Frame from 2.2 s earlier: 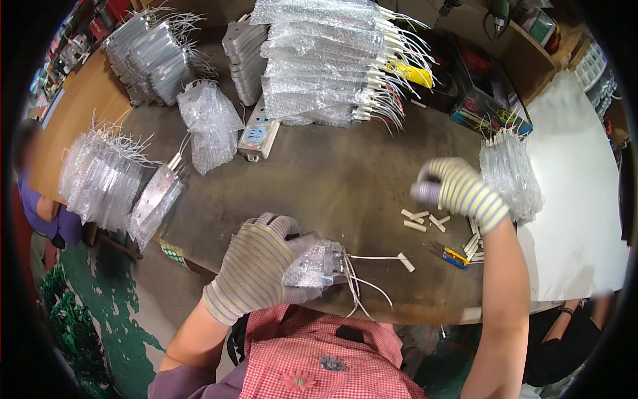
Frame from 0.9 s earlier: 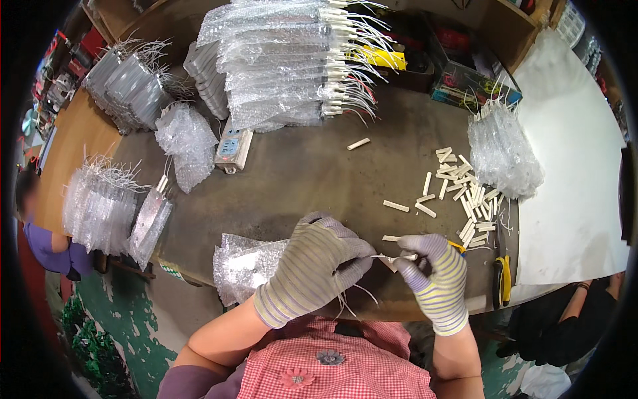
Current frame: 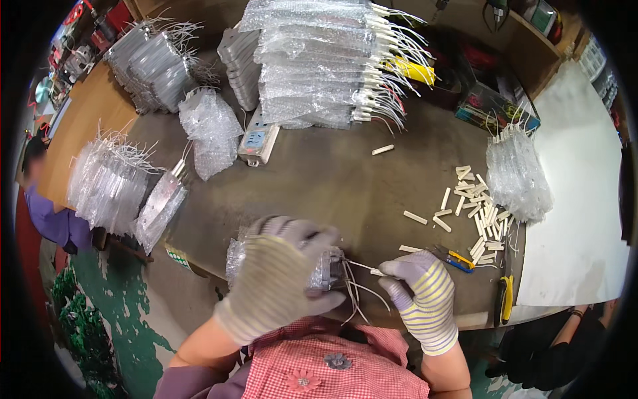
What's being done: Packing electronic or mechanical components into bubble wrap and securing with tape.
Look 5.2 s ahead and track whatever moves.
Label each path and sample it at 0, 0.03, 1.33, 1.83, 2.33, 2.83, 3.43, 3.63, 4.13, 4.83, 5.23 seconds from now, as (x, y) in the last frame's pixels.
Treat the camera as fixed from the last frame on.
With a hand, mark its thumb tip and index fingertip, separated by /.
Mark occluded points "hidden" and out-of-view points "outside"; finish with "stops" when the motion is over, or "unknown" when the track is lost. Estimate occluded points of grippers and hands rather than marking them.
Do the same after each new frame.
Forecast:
bubble-wrapped metal plate with two wires: (284, 261) (281, 266) (278, 266) (268, 270) (268, 269) (271, 270) (261, 272) (274, 268) (269, 291) (210, 216) (209, 230)
short cream insulating sleeve: (380, 272) (375, 273) (326, 254) (326, 254) (327, 254) (328, 254) (327, 253) (326, 253) (342, 283) (245, 186) (247, 190)
short cream insulating sleeve: (383, 150) (383, 150) (380, 148) (397, 281) (414, 284) (393, 291) (381, 288) (359, 282) (335, 301) (253, 200) (255, 203)
left hand: (338, 290)/(340, 242) (323, 294)/(326, 242) (306, 293)/(304, 247) (362, 289)/(360, 275) (362, 289)/(360, 278) (327, 295)/(328, 240) (348, 290)/(351, 272) (307, 295)/(302, 242) (300, 315)/(298, 269) (237, 227)/(225, 192) (339, 289)/(353, 274)
right hand: (384, 279)/(386, 269) (382, 280)/(383, 270) (384, 150)/(384, 147) (396, 286)/(402, 279) (415, 284)/(420, 278) (378, 289)/(379, 282) (374, 291)/(376, 281) (357, 289)/(359, 275) (340, 309)/(345, 297) (415, 258)/(422, 247) (401, 270)/(408, 267)

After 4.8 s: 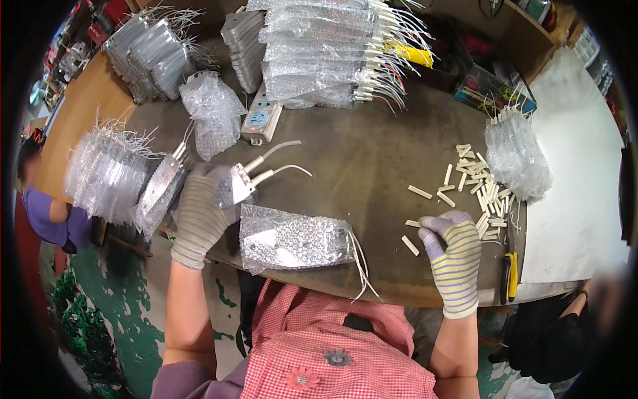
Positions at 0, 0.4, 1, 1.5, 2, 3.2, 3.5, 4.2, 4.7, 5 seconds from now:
bubble-wrapped metal plate with two wires: (295, 240) (295, 240) (300, 233) (291, 235) (300, 240) (289, 265) (294, 271) (300, 272) (313, 276) (313, 275)
short cream insulating sleeve: (410, 245) (413, 237) (410, 250) (406, 250) (374, 246) (376, 270) (380, 269) (389, 267) (371, 266) (366, 258)
left hand: (244, 206)/(233, 170) (351, 264)/(365, 247) (379, 258)/(378, 246) (377, 264)/(379, 248) (317, 227)/(311, 221) (307, 280)/(316, 254) (312, 282)/(322, 267) (321, 293)/(325, 243) (331, 310)/(335, 241) (331, 309)/(332, 239)
right hand: (424, 234)/(431, 222) (410, 245)/(418, 241) (407, 257)/(411, 251) (406, 257)/(410, 253) (370, 249)/(374, 241) (362, 274)/(368, 268) (375, 265)/(371, 267) (390, 279)/(394, 255) (389, 270)/(389, 254) (391, 286)/(391, 265)

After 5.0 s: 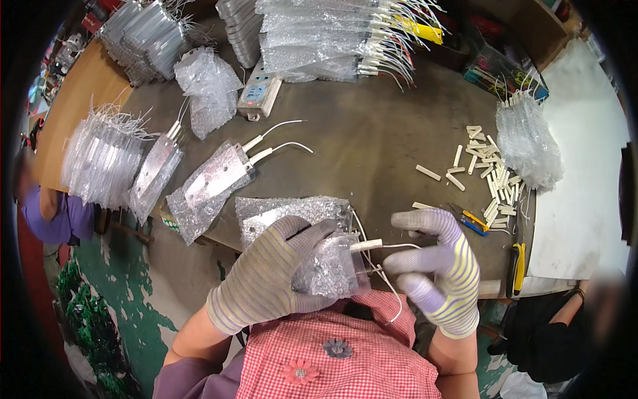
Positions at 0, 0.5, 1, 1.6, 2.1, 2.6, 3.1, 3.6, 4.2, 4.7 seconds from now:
bubble-wrapped metal plate with two wires: (307, 264) (288, 237) (273, 230) (276, 227) (273, 229) (270, 240) (277, 281) (290, 283) (210, 173) (208, 184)
short cream insulating sleeve: (366, 245) (340, 222) hidden hidden hidden (330, 220) (335, 234) (341, 251) (246, 145) (247, 145)
short cream insulating sleeve: (425, 207) (425, 207) (428, 213) (425, 244) (380, 244) (346, 241) (325, 258) (345, 269) (257, 157) (258, 156)
short cream insulating sleeve: (428, 173) (428, 173) (428, 173) (428, 173) (428, 173) (428, 173) (428, 173) (428, 173) (428, 173) (423, 194)
left hand: (329, 299)/(330, 223) (304, 266)/(308, 202) (363, 246)/(361, 239) (372, 246)/(372, 234) (358, 255)/(362, 222) (303, 263)/(292, 200) (293, 306)/(322, 259) (314, 315)/(327, 251) (235, 189)/(224, 143) (361, 242)/(364, 239)
right hand: (394, 276)/(394, 253) (413, 246)/(420, 243) (427, 225)/(432, 221) (435, 243)/(432, 239) (381, 257)/(386, 246) (356, 246)/(358, 235) (337, 255)/(339, 243) (361, 268)/(373, 255) (449, 183)/(453, 173) (429, 200)/(433, 198)

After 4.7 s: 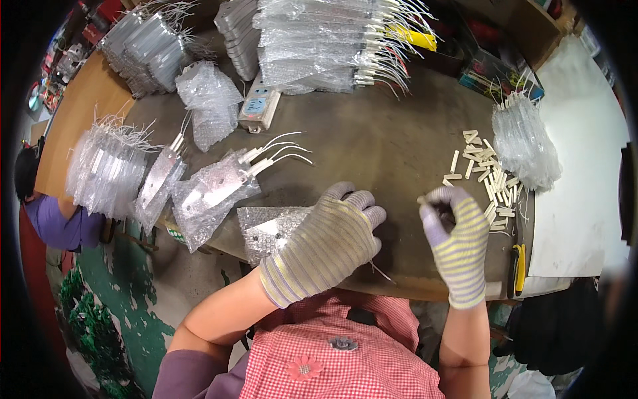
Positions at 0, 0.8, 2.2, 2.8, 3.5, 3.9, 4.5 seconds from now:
bubble-wrapped metal plate with two wires: (289, 233) (292, 229) (292, 242) (289, 260) (300, 272) (309, 275) (300, 260)
short cream insulating sleeve: (423, 199) (425, 235) (364, 237) (376, 247) (393, 262) (368, 260) (356, 246)
left hand: (363, 247)/(366, 245) (371, 236)/(376, 225) (319, 266)/(318, 219) (316, 281)/(331, 264) (330, 304)/(335, 246) (333, 303)/(342, 242) (313, 290)/(325, 233)
right hand: (429, 205)/(433, 203) (428, 235)/(429, 234) (369, 244)/(374, 238) (376, 261)/(375, 264) (389, 265)/(394, 251) (383, 267)/(385, 252) (368, 271)/(383, 257)

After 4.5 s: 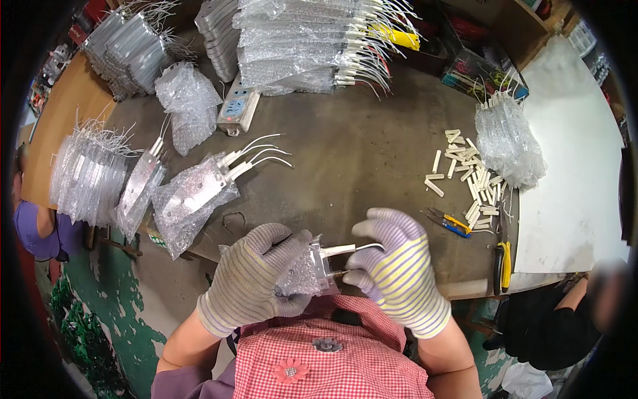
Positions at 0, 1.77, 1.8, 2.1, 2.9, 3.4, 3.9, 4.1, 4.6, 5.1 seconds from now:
bubble-wrapped metal plate with two wires: (281, 267) (249, 253) (250, 252) (259, 250) (243, 257) (192, 184) (184, 192) (184, 192) (184, 192) (189, 186)
short cream insulating sleeve: (338, 250) hidden hidden (312, 228) (305, 227) (233, 151) (224, 155) stops
short cream insulating sleeve: (435, 188) (376, 251) (370, 251) (339, 256) (313, 251) (250, 171) (231, 168) stops
left hand: (297, 295)/(306, 238) (357, 265)/(356, 248) (356, 268)/(357, 247) (291, 273)/(274, 221) (283, 275)/(263, 219) (226, 208)/(201, 152) (303, 246)/(303, 172) (384, 294)/(400, 240) (401, 334)/(414, 307) (213, 209)/(200, 152)
right hand: (351, 274)/(366, 260) (382, 253)/(382, 247) (377, 254)/(375, 249) (349, 266)/(346, 255) (328, 267)/(328, 244) (356, 273)/(357, 259) (464, 273)/(460, 255) (479, 234)/(480, 223) (451, 230)/(455, 220) (403, 271)/(406, 263)

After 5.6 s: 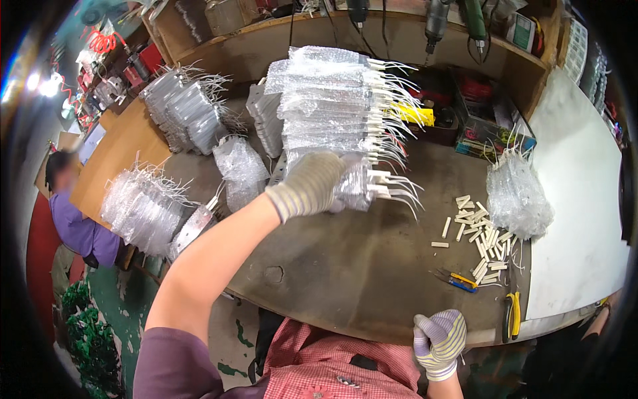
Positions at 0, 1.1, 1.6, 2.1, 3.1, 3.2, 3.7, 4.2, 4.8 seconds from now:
bunch of bubble-wrapped wired plates: (142, 208) (142, 208) (137, 212) (135, 212) (140, 203) (137, 197) (301, 301) (291, 298) (293, 300)
short cream insulating sleeve: (379, 175) hidden hidden hidden (363, 175) stops
short cream insulating sleeve: (379, 190) hidden hidden hidden (363, 186) stops
short cream insulating sleeve: (440, 244) (440, 244) (440, 244) (440, 244) (440, 244) (440, 244) (440, 244) (423, 250) (387, 327)
left hand: (338, 203)/(356, 157) (143, 223)/(119, 211) (153, 232)/(126, 195) (152, 231)/(127, 188) (143, 223)/(126, 183) (139, 220)/(122, 177) (298, 313)/(309, 267) (331, 327)/(346, 317) (358, 334)/(366, 318)
right hand: (416, 327)/(418, 322) (427, 326)/(427, 320) (427, 330)/(426, 322) (421, 332)/(421, 324) (399, 332)/(402, 324) (400, 331)/(402, 324) (437, 248)/(442, 240) (430, 255)/(433, 252) (378, 331)/(384, 320)

